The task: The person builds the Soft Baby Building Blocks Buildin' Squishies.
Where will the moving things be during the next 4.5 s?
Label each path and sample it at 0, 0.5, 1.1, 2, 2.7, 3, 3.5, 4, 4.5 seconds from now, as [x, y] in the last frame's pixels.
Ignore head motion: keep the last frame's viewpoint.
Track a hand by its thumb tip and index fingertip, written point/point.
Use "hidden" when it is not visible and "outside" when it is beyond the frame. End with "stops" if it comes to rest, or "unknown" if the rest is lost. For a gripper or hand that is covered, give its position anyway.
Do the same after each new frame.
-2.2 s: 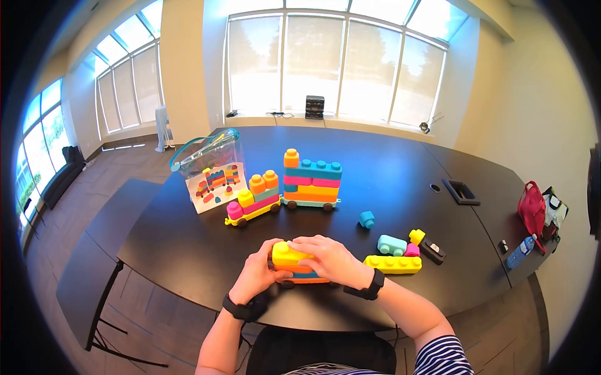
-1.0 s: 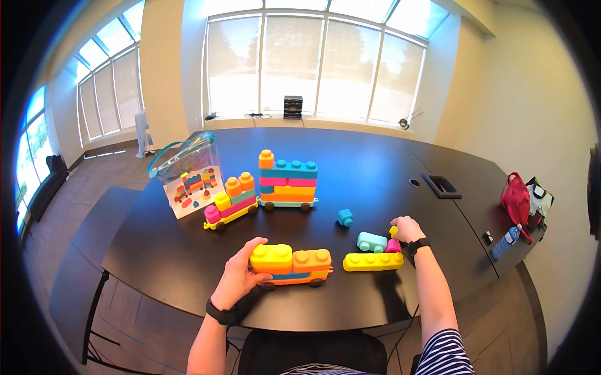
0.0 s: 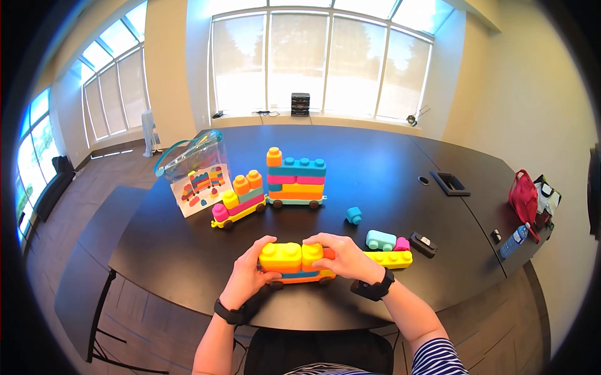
small teal one-stud block: [353, 216] [353, 216] [353, 216] [336, 223] [330, 250] [332, 251] stops
long yellow four-stud block: [387, 260] [387, 260] [387, 260] [387, 260] [387, 260] [387, 260] [377, 259] [326, 225] [281, 246]
left hand: [281, 276]/[274, 240] [280, 276]/[273, 240] [278, 275]/[273, 241] [280, 275]/[273, 238] [280, 276]/[273, 239] [279, 276]/[272, 239] [281, 274]/[272, 235] [275, 265]/[266, 234] [275, 266]/[261, 227]
right hand: [315, 263]/[307, 241] [313, 263]/[305, 243] [380, 234]/[375, 215] [342, 232]/[330, 215] [334, 262]/[327, 242] [336, 262]/[328, 239] [391, 268]/[390, 252] [353, 237]/[349, 216] [313, 253]/[303, 237]

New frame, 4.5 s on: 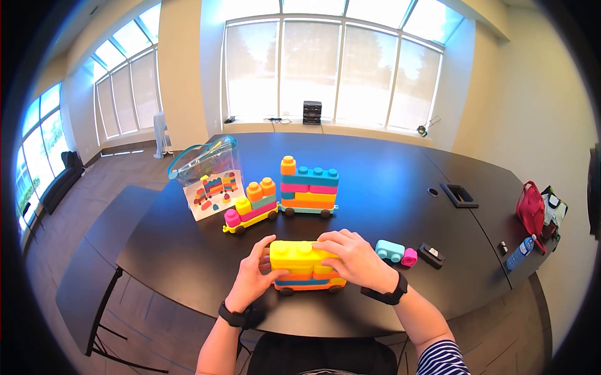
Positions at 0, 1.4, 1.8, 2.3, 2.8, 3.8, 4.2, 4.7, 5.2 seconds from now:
toy train wagon with orange base: [309, 279] [311, 279] [312, 279] [309, 279] [309, 279] [345, 277] [360, 277] [362, 276] [365, 259]
long yellow four-stud block: [304, 254] [306, 256] [306, 256] [306, 256] [306, 256] [306, 256] [306, 256] [306, 256] [400, 248]
light blue two-stud block: [390, 250] [386, 247] [357, 219] [304, 244] [305, 245] [381, 246] [381, 246] [381, 246] [389, 228]
small pink one-stud block: [409, 257] [409, 257] [409, 257] [409, 257] [409, 257] [404, 231] [399, 234] [400, 241] [403, 225]
left hand: [287, 272]/[274, 235] [283, 273]/[281, 239] [286, 272]/[283, 238] [285, 272]/[283, 238] [286, 272]/[284, 238] [316, 269]/[319, 234] [331, 267]/[336, 234] [333, 265]/[337, 233] [343, 249]/[349, 219]
right hand: [325, 261]/[317, 245] [384, 261]/[381, 237] [354, 230]/[354, 203] [310, 252]/[292, 224] [312, 254]/[294, 225] [395, 242]/[404, 226] [388, 249]/[392, 224] [389, 256]/[393, 232] [385, 249]/[388, 226]

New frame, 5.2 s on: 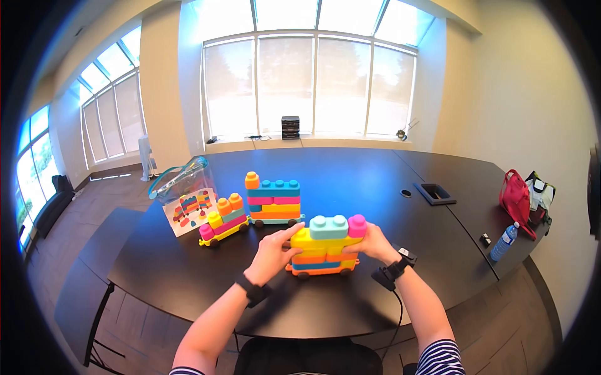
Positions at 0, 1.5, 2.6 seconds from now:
toy train wagon with orange base: [323, 262] [332, 213] [331, 214]
long yellow four-stud block: [325, 244] [330, 186] [328, 189]
light blue two-stud block: [329, 228] [336, 181] [334, 181]
small pink one-stud block: [357, 226] [358, 187] [357, 187]
left hand: [300, 253]/[302, 224] [292, 199]/[291, 181] [299, 202]/[298, 176]
right hand: [343, 251]/[346, 229] [346, 208]/[355, 193] [343, 208]/[354, 193]

